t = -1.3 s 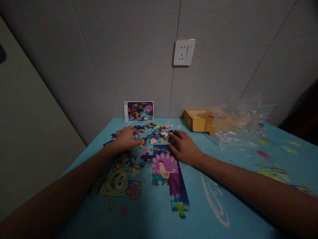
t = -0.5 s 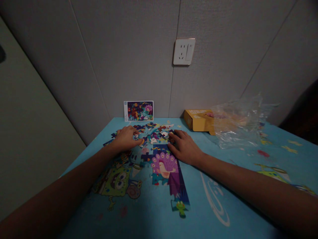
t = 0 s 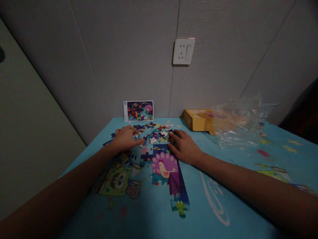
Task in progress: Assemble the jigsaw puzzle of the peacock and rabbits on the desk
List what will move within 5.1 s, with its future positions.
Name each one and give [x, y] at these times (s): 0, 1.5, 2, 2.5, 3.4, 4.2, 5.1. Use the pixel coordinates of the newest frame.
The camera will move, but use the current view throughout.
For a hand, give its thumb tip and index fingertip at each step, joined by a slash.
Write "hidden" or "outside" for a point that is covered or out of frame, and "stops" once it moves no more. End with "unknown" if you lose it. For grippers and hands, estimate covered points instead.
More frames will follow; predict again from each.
left hand: [143, 140]/[138, 135] [151, 147]/[154, 138] [149, 139]/[148, 127] [141, 132]/[142, 125] [153, 143]/[150, 141] [156, 138]/[153, 140] [157, 149]/[159, 143]
right hand: [169, 144]/[168, 136] [169, 144]/[168, 136] [169, 148]/[161, 133] [170, 142]/[168, 130] [169, 140]/[170, 135] [164, 147]/[164, 146] [168, 142]/[171, 148]

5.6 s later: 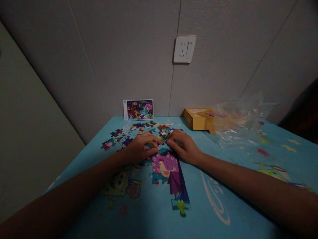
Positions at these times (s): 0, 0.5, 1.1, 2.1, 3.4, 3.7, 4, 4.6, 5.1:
left hand: [159, 149]/[161, 148] [133, 128]/[130, 122] [137, 134]/[138, 128] [149, 141]/[152, 129] [149, 140]/[154, 133] [149, 141]/[154, 133] [149, 141]/[152, 135] [147, 140]/[151, 133] [147, 141]/[148, 134]
right hand: [167, 142]/[170, 147] [182, 126]/[181, 131] [180, 128]/[180, 127] [178, 129]/[177, 130] [177, 130]/[177, 132] [177, 131]/[176, 132] [177, 131]/[176, 133] [175, 132]/[174, 130] [174, 134]/[173, 131]

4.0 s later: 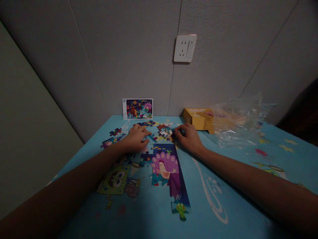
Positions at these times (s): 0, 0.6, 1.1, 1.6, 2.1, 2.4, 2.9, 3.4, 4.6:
teal puzzle piece with white flower: hidden hidden [145, 134] [148, 135] [160, 161] [163, 174] [162, 186] [161, 204] [161, 204]
left hand: [148, 140]/[152, 135] [146, 140]/[150, 133] [146, 140]/[147, 133] [149, 137]/[146, 133] [159, 162]/[157, 153] [151, 195]/[168, 159] [151, 190]/[167, 159] [157, 190]/[167, 160] [161, 188]/[166, 161]
right hand: [176, 131]/[175, 132] [174, 132]/[174, 129] [173, 133]/[172, 130] [171, 135]/[169, 132] [162, 158]/[168, 159] [166, 171]/[169, 168] [169, 182]/[177, 183] [166, 194]/[176, 195] [166, 200]/[178, 189]

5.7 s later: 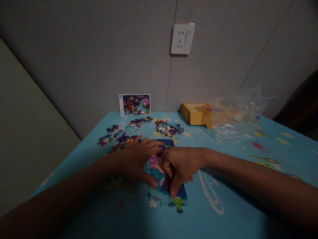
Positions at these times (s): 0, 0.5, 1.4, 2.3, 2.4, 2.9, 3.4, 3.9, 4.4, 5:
assembled peacock puzzle section: [163, 168] [163, 168] [163, 168] [161, 168] [160, 168] [156, 165] [156, 165] [157, 164] stops
puzzle piece with yellow leaves: hidden hidden hidden hidden hidden hidden hidden hidden [138, 140] [152, 148]
left hand: [158, 188]/[165, 153] [159, 180]/[164, 154] [157, 161]/[162, 152] [131, 126]/[134, 125] [123, 122]/[125, 121] [121, 127]/[108, 132] [116, 166]/[116, 155] [120, 153]/[120, 155] [142, 132]/[138, 139] [157, 150]/[157, 125]
right hand: [172, 205]/[175, 181] [159, 194]/[176, 184] [149, 201]/[166, 187] [163, 175]/[182, 173] [162, 174]/[180, 172] [156, 168]/[178, 170] [156, 167]/[178, 169] [156, 166]/[177, 169] [155, 160]/[175, 162] [153, 159]/[150, 142]

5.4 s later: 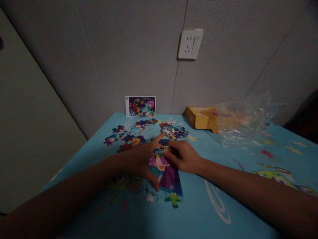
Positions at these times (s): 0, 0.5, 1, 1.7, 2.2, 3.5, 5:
assembled peacock puzzle section: [163, 167] [165, 167] [160, 155] [159, 158] stops
puzzle piece with yellow leaves: [161, 151] [169, 149] [166, 150] [168, 194] [172, 197] stops
left hand: [160, 189]/[165, 133] [159, 204]/[169, 141] [152, 182]/[165, 139] [156, 192]/[170, 152] [160, 196]/[173, 161] [165, 193]/[174, 158] [163, 205]/[174, 165]
right hand: [165, 155]/[169, 157] [165, 154]/[170, 158] [166, 151]/[169, 152] [164, 188]/[184, 191] [167, 201]/[187, 193] [167, 199]/[195, 203] [161, 183]/[185, 195]

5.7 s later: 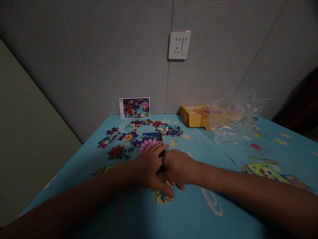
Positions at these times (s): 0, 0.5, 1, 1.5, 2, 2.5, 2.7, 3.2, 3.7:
assembled peacock puzzle section: [153, 147] [153, 147] [153, 155] [154, 155] [154, 156] [166, 161] stops
dark green patterned puzzle piece: hidden hidden hidden hidden hidden hidden hidden [159, 135] [156, 140]
left hand: [173, 205]/[175, 176] [143, 167]/[155, 145] [145, 162]/[156, 147] [140, 152]/[144, 138] [141, 153]/[145, 142] [152, 158]/[156, 145] [153, 159]/[159, 140] [156, 162]/[157, 127] [152, 151]/[151, 122]
right hand: [158, 178]/[171, 183] [155, 168]/[154, 169] [158, 204]/[154, 187] [160, 212]/[155, 187] [158, 201]/[159, 185] [167, 131]/[166, 125] [168, 129]/[166, 126] [162, 139]/[154, 133] [162, 144]/[162, 145]

